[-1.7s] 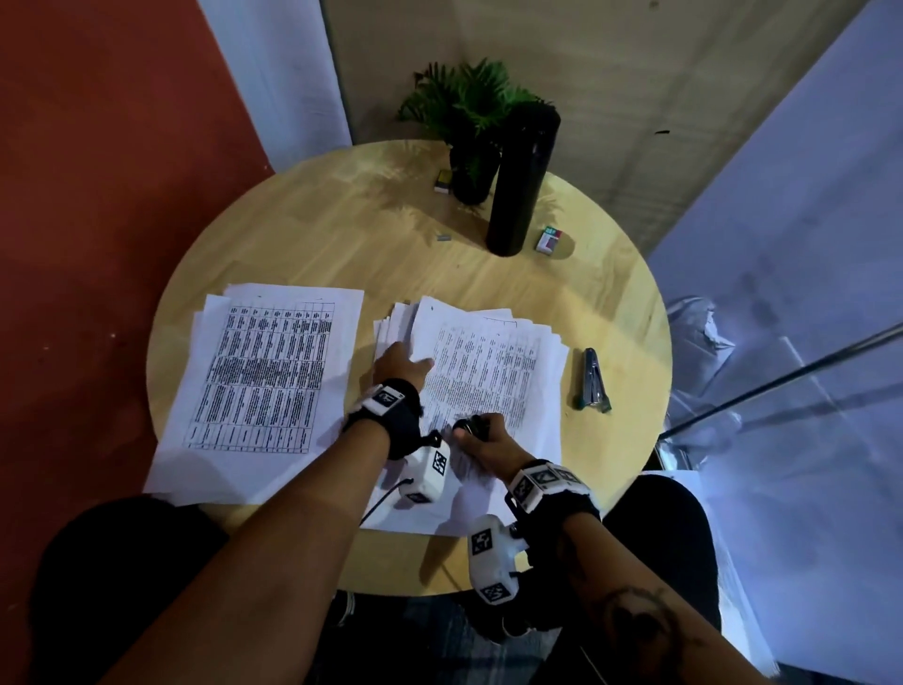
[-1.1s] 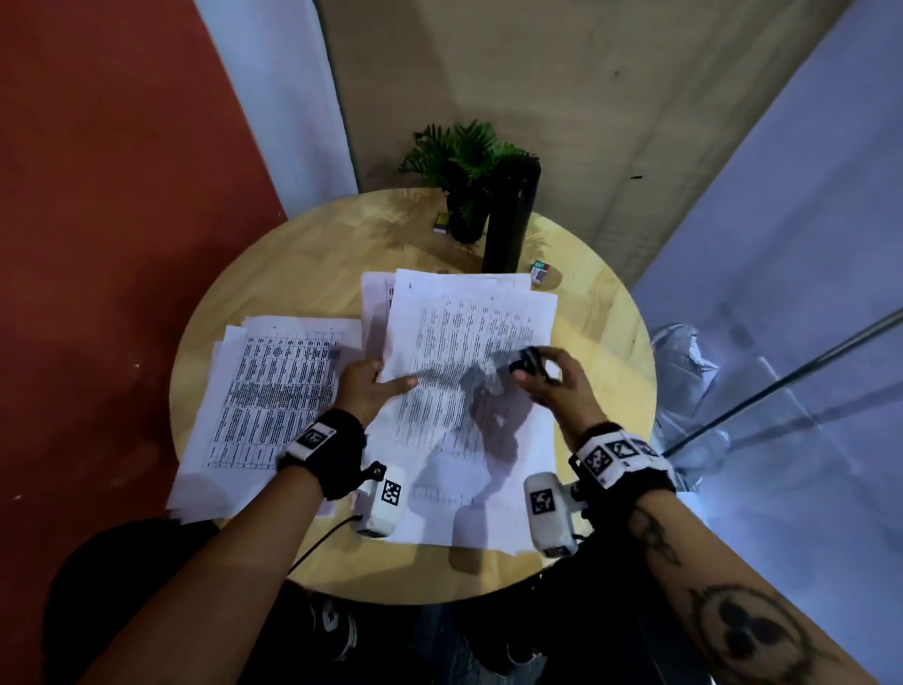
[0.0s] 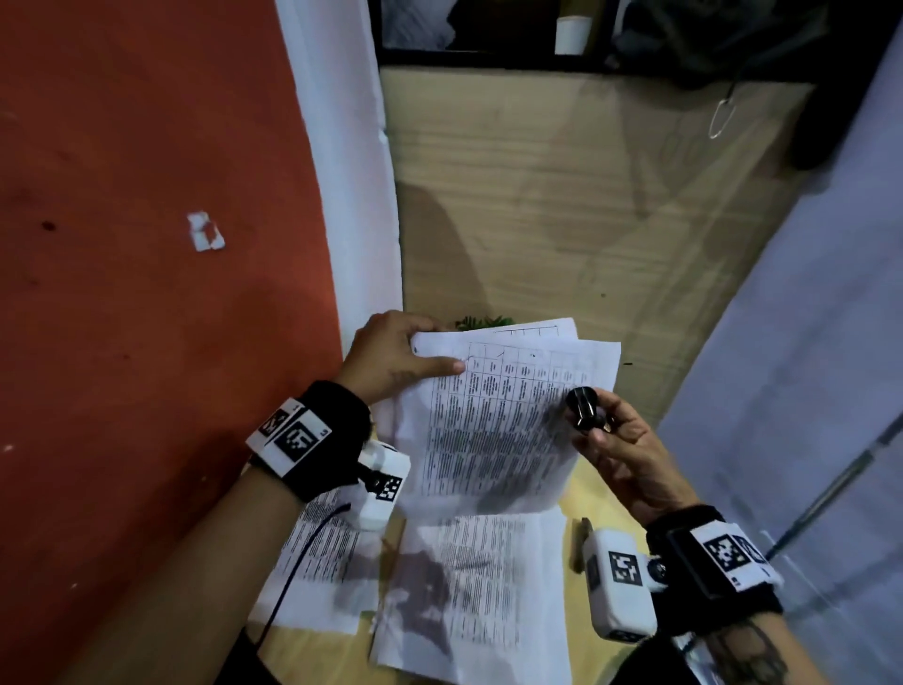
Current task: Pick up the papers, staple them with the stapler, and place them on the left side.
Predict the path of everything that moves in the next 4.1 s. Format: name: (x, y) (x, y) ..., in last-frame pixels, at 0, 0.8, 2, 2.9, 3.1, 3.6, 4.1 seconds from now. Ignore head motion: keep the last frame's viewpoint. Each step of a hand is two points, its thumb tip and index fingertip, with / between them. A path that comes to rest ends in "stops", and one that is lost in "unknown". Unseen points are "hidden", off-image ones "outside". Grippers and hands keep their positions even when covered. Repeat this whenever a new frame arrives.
small black stapler: (586, 408) (502, 371) (492, 381) (504, 369) (509, 367) (506, 372) (509, 396)
set of printed papers: (497, 424) (474, 442) (473, 456) (484, 465) (480, 465) (458, 423) (446, 439)
left hand: (472, 366)/(464, 349) (483, 362)/(482, 358) (487, 371)/(481, 371) (473, 363)/(494, 346) (471, 361)/(485, 350) (472, 345)/(454, 356) (455, 355)/(445, 350)
right hand: (573, 434)/(589, 399) (497, 389)/(493, 345) (490, 395)/(473, 363) (483, 385)/(479, 349) (480, 383)/(483, 347) (489, 377)/(491, 353) (497, 412)/(494, 382)

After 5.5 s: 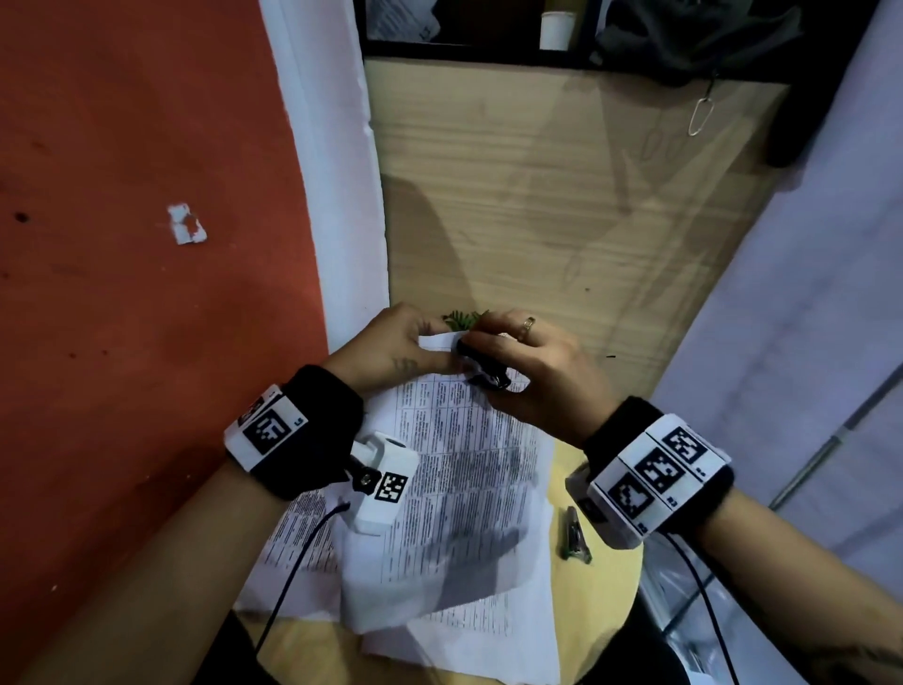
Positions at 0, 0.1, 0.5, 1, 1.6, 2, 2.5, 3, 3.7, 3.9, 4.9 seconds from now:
small black stapler: (488, 367) (487, 370) (481, 381) (484, 385) (509, 360) (521, 366) (523, 415) (499, 420) (504, 425) (505, 517) (497, 573)
set of printed papers: (454, 473) (454, 474) (436, 487) (429, 500) (457, 462) (450, 449) (434, 439) (435, 432) (402, 434) (349, 468) (317, 575)
left hand: (478, 369)/(464, 370) (475, 369)/(466, 370) (467, 384)/(467, 372) (468, 397)/(469, 378) (473, 354)/(471, 352) (441, 330)/(442, 337) (437, 349)/(428, 352) (435, 378)/(422, 371) (359, 434)/(345, 404) (296, 467)/(284, 454) (455, 568)/(426, 487)
right hand: (482, 377)/(468, 338) (483, 378)/(465, 344) (475, 380)/(452, 358) (478, 391)/(465, 368) (476, 374)/(482, 344) (489, 366)/(506, 356) (495, 429)/(506, 409) (484, 450)/(475, 410) (486, 439)/(488, 418) (488, 527)/(493, 510) (490, 571)/(494, 574)

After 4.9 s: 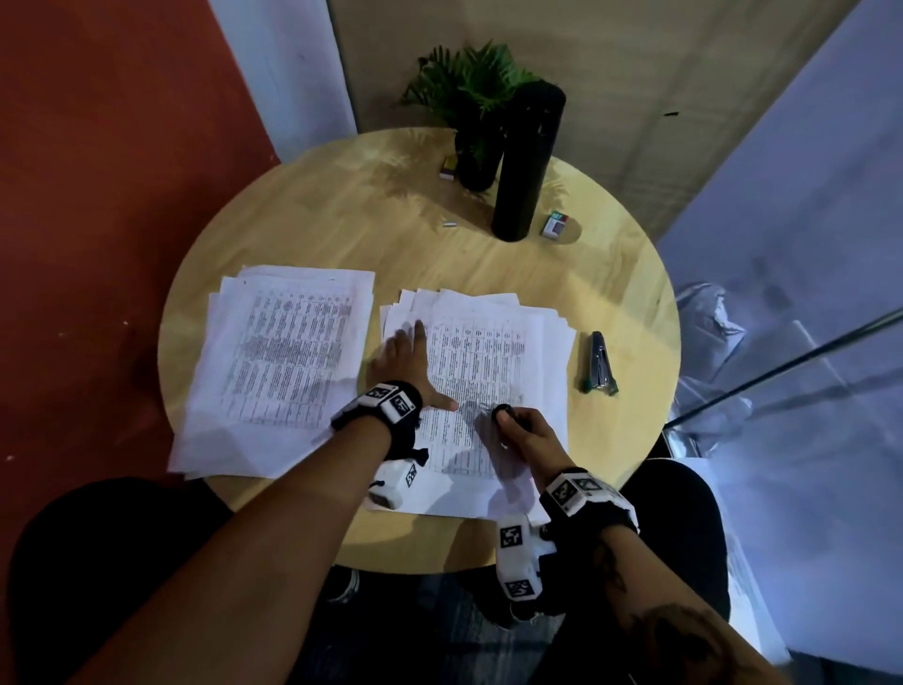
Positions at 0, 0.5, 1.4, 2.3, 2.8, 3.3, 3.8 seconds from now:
small black stapler: (504, 415) (502, 415) (563, 334) (700, 252) (806, 143) (482, 143) (486, 160)
set of printed papers: (477, 395) (467, 395) (466, 370) (470, 268) (441, 242) (430, 308) (429, 314)
left hand: (455, 410)/(414, 321) (442, 369)/(386, 331) (420, 363)/(416, 344) (378, 161)/(323, 59) (368, 63)/(346, 42) (430, 28)/(427, 1) (439, 108)/(454, 40)
right hand: (495, 414)/(500, 416) (497, 417)/(502, 415) (544, 351)/(556, 324) (757, 361)/(694, 210) (642, 197)/(809, 38) (443, 200)/(383, 0) (434, 178)/(376, 51)

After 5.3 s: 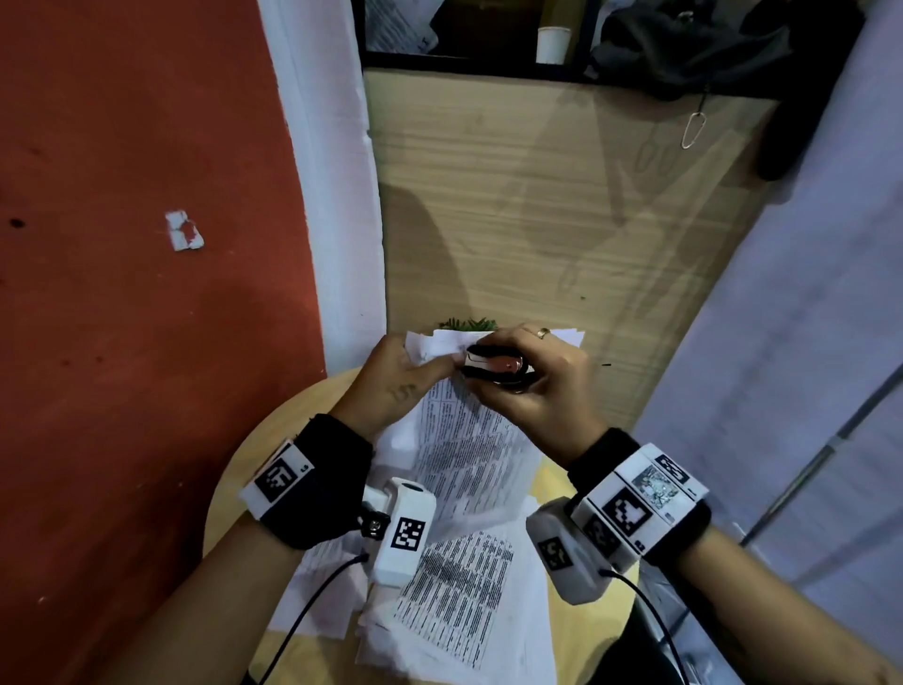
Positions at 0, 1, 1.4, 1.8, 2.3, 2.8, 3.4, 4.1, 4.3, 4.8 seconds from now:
small black stapler: (498, 366) (557, 375) (504, 365) (514, 368) (528, 353) (530, 362) (525, 376) (508, 347) (519, 349) (520, 373)
set of printed papers: (466, 445) (468, 414) (457, 442) (450, 445) (460, 426) (453, 425) (430, 416) (447, 428) (448, 446) (454, 465)
left hand: (463, 349)/(470, 339) (459, 341)/(453, 343) (466, 342)/(459, 341) (469, 350)/(468, 344) (470, 353)/(450, 356) (454, 354)/(439, 351) (429, 347)/(412, 354) (463, 352)/(438, 289) (483, 372)/(455, 356) (470, 354)/(466, 360)
right hand: (466, 370)/(478, 352) (540, 329)/(535, 339) (456, 360)/(489, 346) (469, 362)/(494, 352) (477, 366)/(499, 353) (494, 351)/(508, 340) (508, 370)/(514, 360) (480, 356)/(492, 342) (490, 359)/(500, 345) (472, 389)/(514, 340)

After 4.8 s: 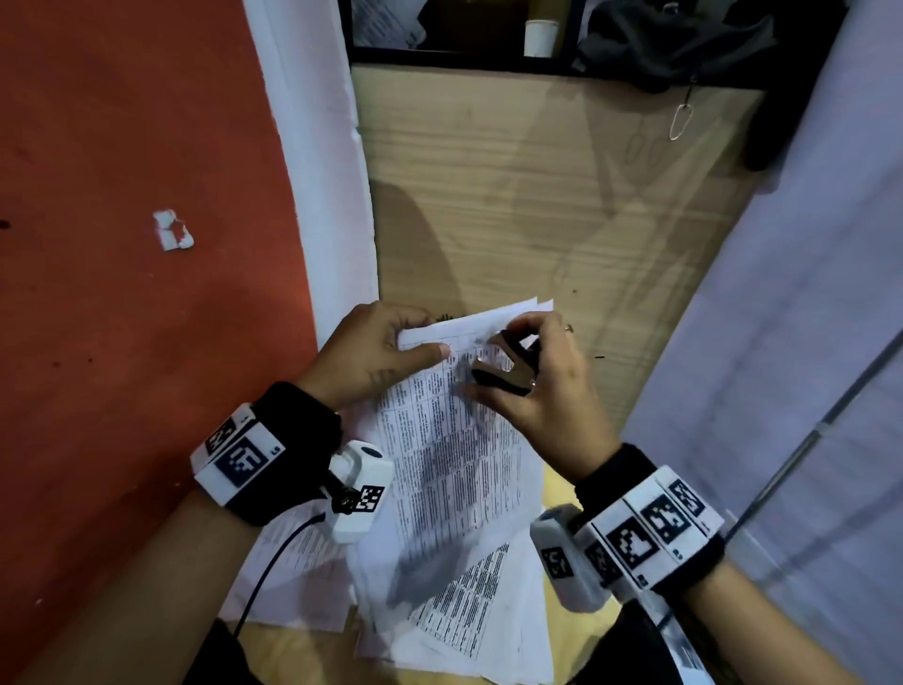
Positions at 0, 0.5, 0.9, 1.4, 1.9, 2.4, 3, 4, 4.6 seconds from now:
small black stapler: (508, 363) (484, 366) (476, 372) (464, 378) (489, 359) (507, 347) (512, 341) (504, 335) (511, 358)
set of printed papers: (444, 455) (434, 475) (420, 486) (395, 486) (428, 459) (441, 449) (438, 453) (428, 450) (413, 446)
left hand: (458, 345)/(454, 352) (473, 351)/(473, 352) (467, 356)/(456, 365) (454, 387)/(447, 378) (460, 356)/(458, 360) (452, 343)/(451, 357) (454, 338)/(449, 364) (461, 350)/(452, 365) (438, 349)/(424, 365)
right hand: (461, 380)/(502, 331) (467, 377)/(451, 328) (461, 364)/(442, 343) (454, 370)/(438, 360) (451, 372)/(462, 338) (464, 364)/(484, 316) (448, 350)/(495, 322) (457, 357)/(484, 337) (474, 360)/(499, 343)

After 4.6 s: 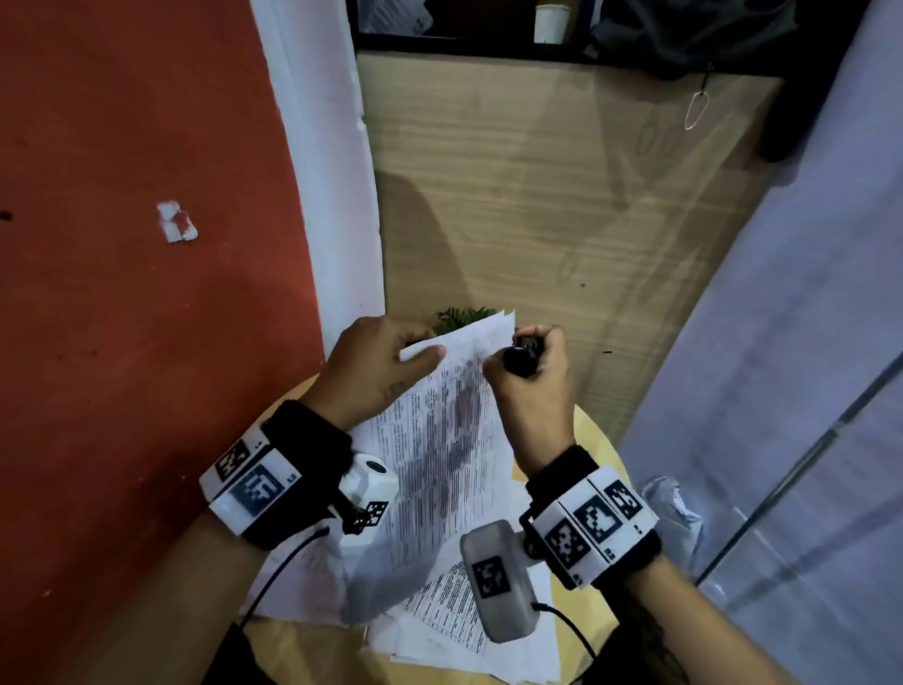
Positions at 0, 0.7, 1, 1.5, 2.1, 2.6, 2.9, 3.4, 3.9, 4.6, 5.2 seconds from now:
small black stapler: (523, 356) (528, 371) (568, 349) (528, 485) (505, 572) (504, 574) (507, 571) (574, 468) (593, 411) (636, 377) (514, 349)
set of printed papers: (430, 455) (430, 409) (438, 389) (333, 483) (335, 504) (337, 493) stops
set of papers with a dark printed table: (444, 607) (444, 607) (444, 607) (444, 607) (444, 607) (471, 563) (470, 560) (474, 494) (478, 436) (491, 399) (462, 407)
left hand: (448, 346)/(433, 362) (437, 358)/(416, 360) (339, 369)/(335, 350) (278, 475)/(270, 468) (305, 477)/(285, 462) (443, 511)/(420, 502) (434, 504)/(422, 504) (423, 471)/(426, 466) (431, 383)/(380, 327) (471, 326)/(453, 316) (473, 326)/(446, 328)
right hand: (485, 358)/(511, 340) (485, 388)/(511, 366) (522, 358)/(539, 348) (500, 496)/(528, 489) (483, 576)/(509, 569) (485, 580)/(507, 570) (489, 579)/(507, 571) (536, 465)/(558, 461) (549, 413)/(570, 395) (593, 352)/(628, 362) (485, 362)/(510, 293)

